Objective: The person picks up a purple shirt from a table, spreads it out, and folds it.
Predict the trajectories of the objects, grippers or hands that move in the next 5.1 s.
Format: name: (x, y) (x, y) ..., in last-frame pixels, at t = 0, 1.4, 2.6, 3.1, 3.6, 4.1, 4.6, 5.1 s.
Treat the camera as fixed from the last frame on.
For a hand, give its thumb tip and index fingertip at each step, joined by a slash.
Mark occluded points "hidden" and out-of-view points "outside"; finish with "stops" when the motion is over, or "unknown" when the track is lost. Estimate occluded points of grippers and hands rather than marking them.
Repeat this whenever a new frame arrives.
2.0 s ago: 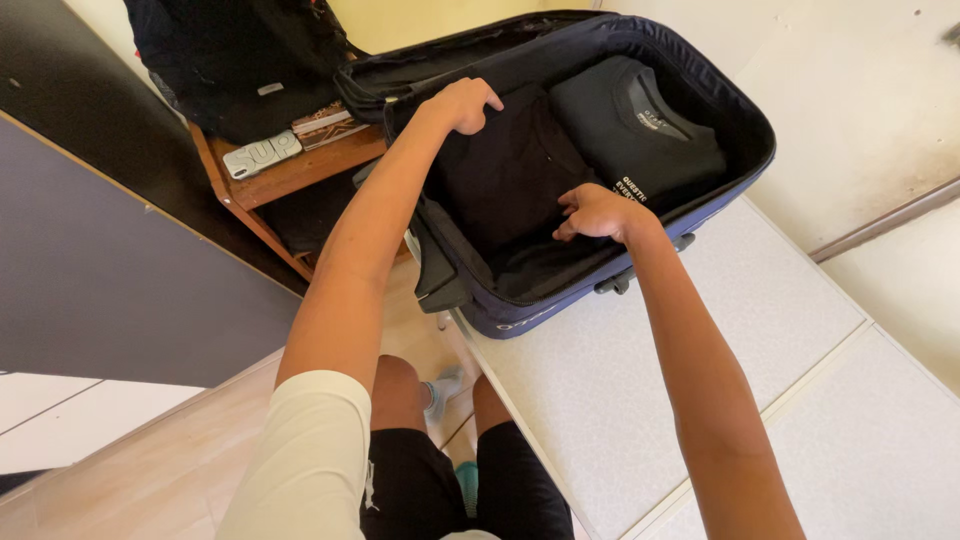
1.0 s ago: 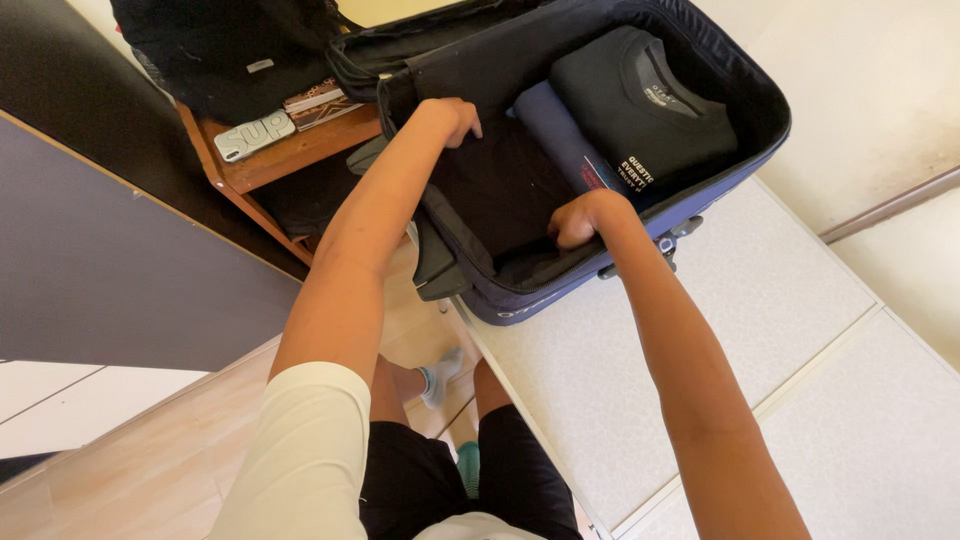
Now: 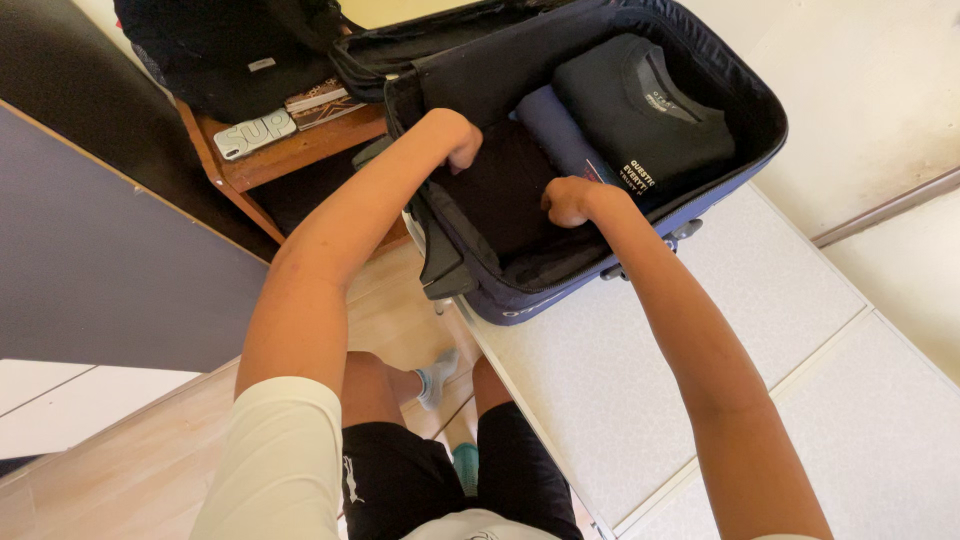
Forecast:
left hand: (451, 174)/(449, 167) (464, 241)/(464, 230) (508, 398)/(513, 381) (554, 434)/(557, 425) (632, 497)/(644, 490) outside outside outside
right hand: (557, 214)/(544, 209) (605, 265)/(612, 260) (688, 475)/(695, 478) outside outside outside outside outside

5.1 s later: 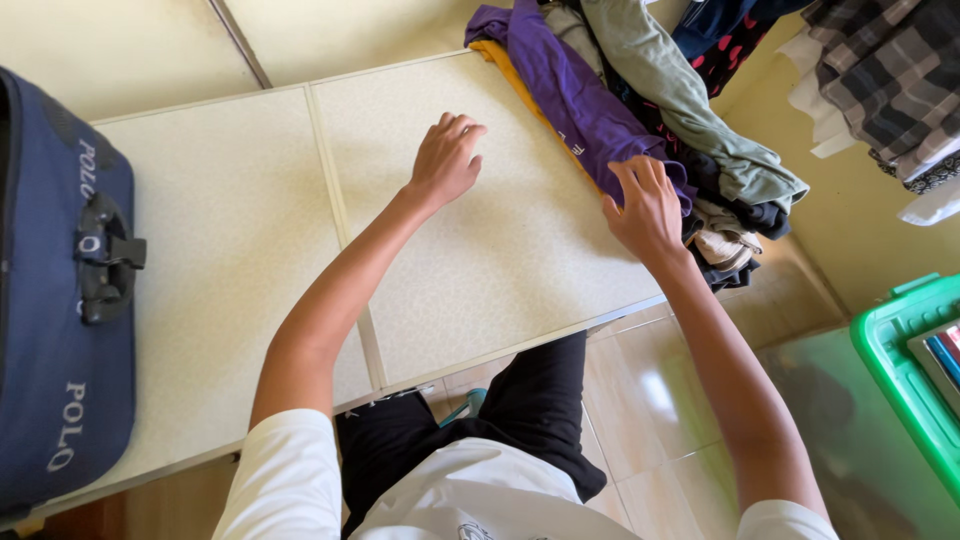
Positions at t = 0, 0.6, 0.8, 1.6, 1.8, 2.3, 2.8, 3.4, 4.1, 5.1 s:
purple printed T-shirt: (581, 105) (581, 105) (590, 102) (540, 94) (513, 97) (420, 149) (404, 196) (376, 197) (370, 229) (377, 235)
left hand: (477, 158)/(483, 131) (548, 124)/(583, 108) (562, 124)/(588, 115) (483, 65)/(488, 44) (399, 56)/(404, 32) (338, 136)/(327, 109) (317, 236)/(282, 197) (259, 275)/(213, 243) (225, 273)/(199, 258) (252, 297)/(246, 301)
right hand: (607, 199)/(615, 165) (585, 175)/(619, 127) (594, 162)/(617, 130) (586, 77)/(578, 63) (557, 75)/(547, 72) (496, 108)/(494, 113) (478, 183)/(474, 164) (480, 192)/(469, 166) (499, 211)/(481, 199) (496, 244)/(470, 211)

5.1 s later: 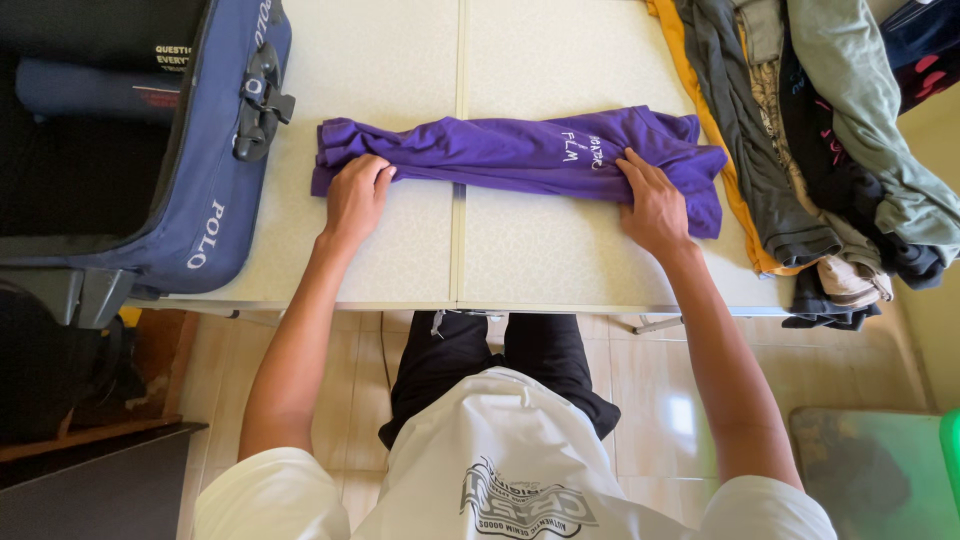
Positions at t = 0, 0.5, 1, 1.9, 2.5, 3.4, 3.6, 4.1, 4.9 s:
purple printed T-shirt: (518, 154) (515, 173) (531, 209) (505, 151) (501, 158) (506, 173) (507, 170) (512, 170) (508, 157)
left hand: (392, 169)/(384, 171) (384, 178)/(374, 183) (387, 229)/(369, 211) (375, 90)/(366, 64) (376, 157)/(352, 117) (573, 133)/(582, 113) (575, 111)/(581, 87) (570, 56)/(570, 34) (425, 71)/(409, 67)
right hand: (629, 204)/(620, 161) (673, 224)/(646, 200) (705, 212)/(677, 214) (640, 126)/(661, 85) (629, 161)/(639, 132) (656, 125)/(660, 113) (664, 111)/(668, 96) (684, 7)/outside (609, 59)/(619, 36)

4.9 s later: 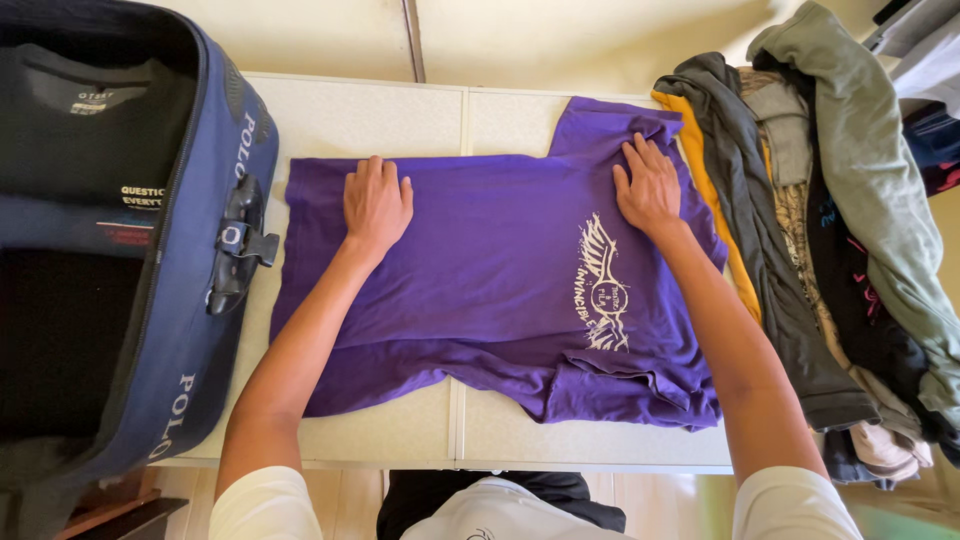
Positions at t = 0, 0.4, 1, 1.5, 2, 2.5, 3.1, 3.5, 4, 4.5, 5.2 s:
purple printed T-shirt: (502, 270) (494, 251) (489, 234) (491, 235) (486, 239) (489, 239) (495, 263) (498, 264) (491, 261) (512, 311) (511, 289)
left hand: (411, 182)/(394, 176) (405, 153)/(387, 129) (399, 136)/(382, 113) (401, 142)/(383, 117) (373, 245)/(356, 221) (359, 237)/(339, 206) (359, 352)/(314, 298) (389, 355)/(363, 314) (582, 317)/(585, 299) (633, 451)/(622, 424) (620, 465)/(639, 405)
right hand: (616, 169)/(627, 143) (607, 143)/(618, 112) (594, 115)/(604, 86) (601, 171)/(610, 152) (621, 263)/(634, 237) (621, 263)/(640, 230) (616, 342)/(625, 303) (656, 350)/(664, 319) (687, 351)/(693, 343) (757, 462)/(755, 442) (690, 428)/(695, 386)

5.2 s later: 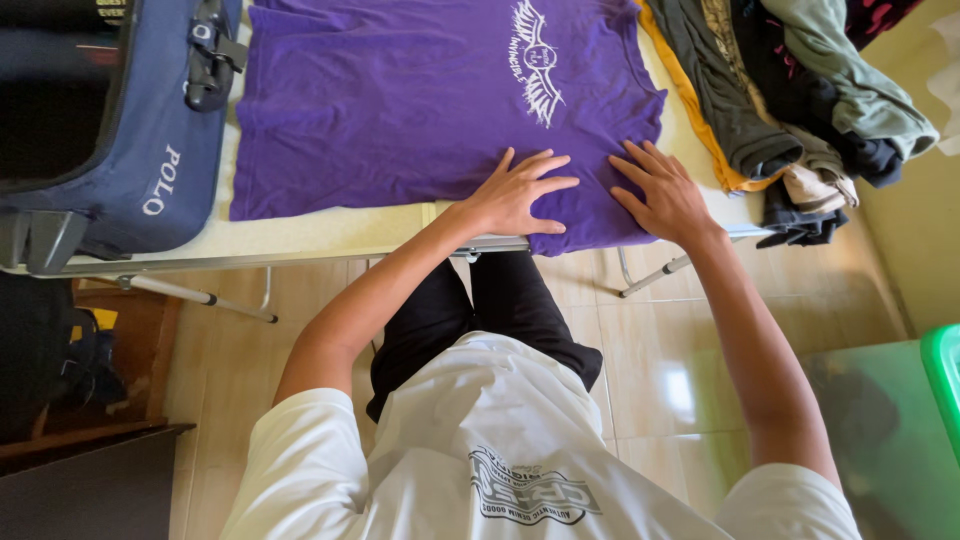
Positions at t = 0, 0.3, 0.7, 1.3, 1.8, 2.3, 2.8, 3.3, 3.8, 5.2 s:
left hand: (559, 230)/(571, 184) (472, 168)/(473, 139) (364, 178)/(337, 134) (349, 170)/(311, 126) (351, 175)/(304, 126) (353, 172)/(291, 124) (569, 130)/(548, 78) (474, 133)/(462, 93) (320, 127)/(291, 92) (338, 95)/(305, 60)
right hand: (614, 192)/(613, 158) (613, 181)/(621, 169) (588, 166)/(602, 125) (457, 160)/(457, 116) (439, 145)/(452, 98) (595, 129)/(626, 91) (597, 135)/(628, 97) (600, 136)/(633, 97) (599, 134)/(631, 92) (555, 40)/(576, 7)

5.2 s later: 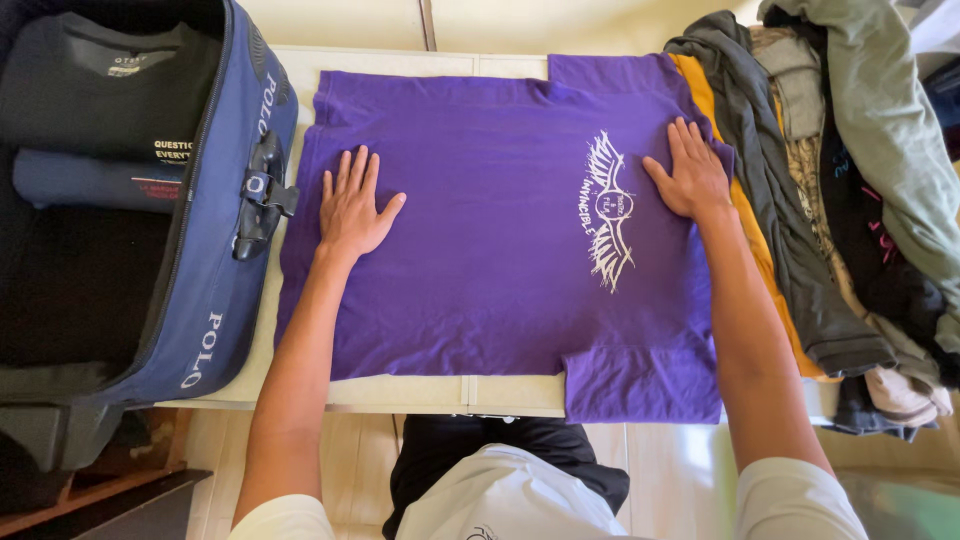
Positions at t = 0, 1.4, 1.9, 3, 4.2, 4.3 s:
left hand: (401, 196)/(371, 153) (515, 153)/(510, 111) (392, 108)/(374, 78) (394, 161)/(365, 120) (420, 262)/(396, 216) (390, 264)/(362, 218)
right hand: (645, 161)/(672, 123) (646, 167)/(677, 128) (646, 170)/(676, 130) (635, 170)/(665, 133) (579, 256)/(603, 208) (602, 260)/(629, 216)

